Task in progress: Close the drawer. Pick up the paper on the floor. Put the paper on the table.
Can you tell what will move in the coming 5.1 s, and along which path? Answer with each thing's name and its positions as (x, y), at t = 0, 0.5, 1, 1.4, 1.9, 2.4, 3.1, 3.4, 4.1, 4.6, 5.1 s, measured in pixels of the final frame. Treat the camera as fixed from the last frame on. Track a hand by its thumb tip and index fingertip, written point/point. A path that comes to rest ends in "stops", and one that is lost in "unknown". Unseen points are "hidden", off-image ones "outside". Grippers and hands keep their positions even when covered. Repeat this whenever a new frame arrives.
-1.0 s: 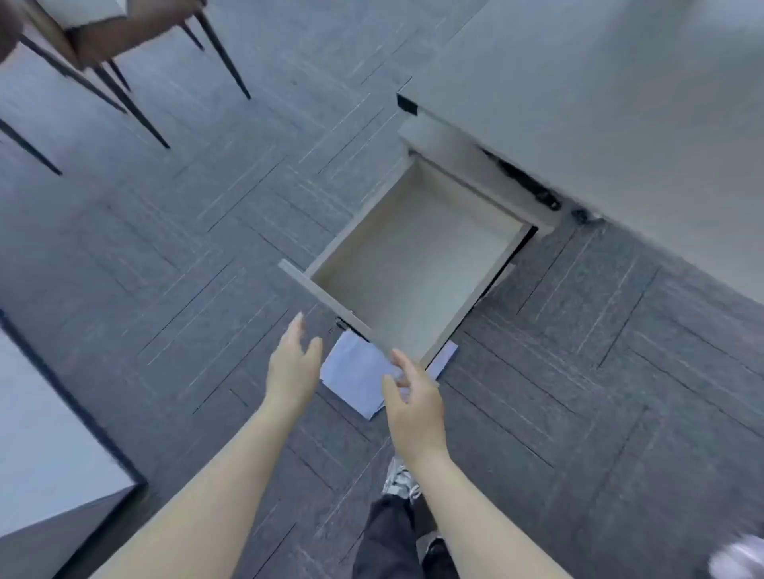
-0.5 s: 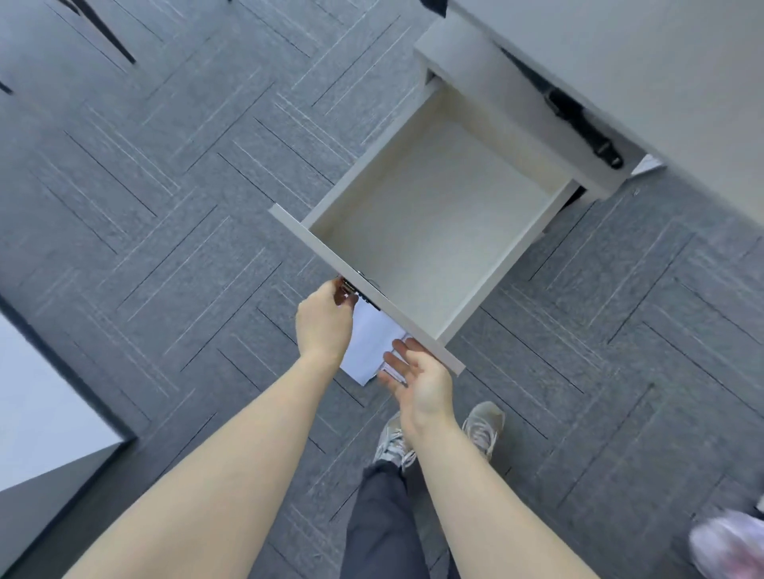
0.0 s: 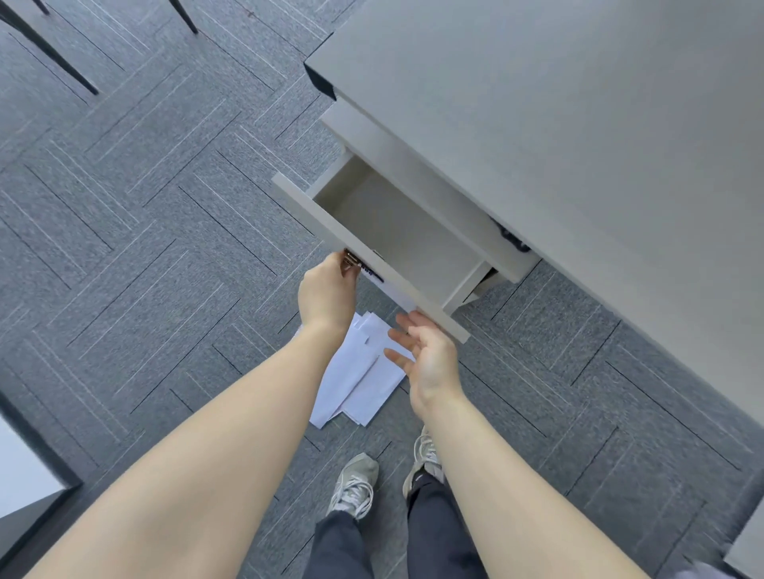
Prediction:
light grey drawer with lock: (388, 245) (415, 224) (414, 224) (419, 228) (419, 228) (419, 228) (419, 228) (419, 228) (419, 228) (419, 228) hidden
stack of white paper: (358, 370) (358, 370) (358, 370) (358, 370) (358, 370) (349, 361) (340, 367) (338, 349) outside (594, 35) (550, 31)
left hand: (353, 264)/(348, 260) (399, 212)/(391, 208) (397, 211)/(382, 223) (399, 221)/(391, 221) (279, 360)/(282, 363) (309, 348)/(292, 340) (317, 358)/(313, 353) (306, 350)/(307, 342) unknown
right hand: (411, 332)/(409, 312) (458, 278)/(455, 257) (455, 279)/(454, 259) (452, 273)/(453, 259) (357, 388)/(365, 380) (378, 381)/(396, 392) (347, 374)/(353, 376) (344, 366)/(349, 359) unknown

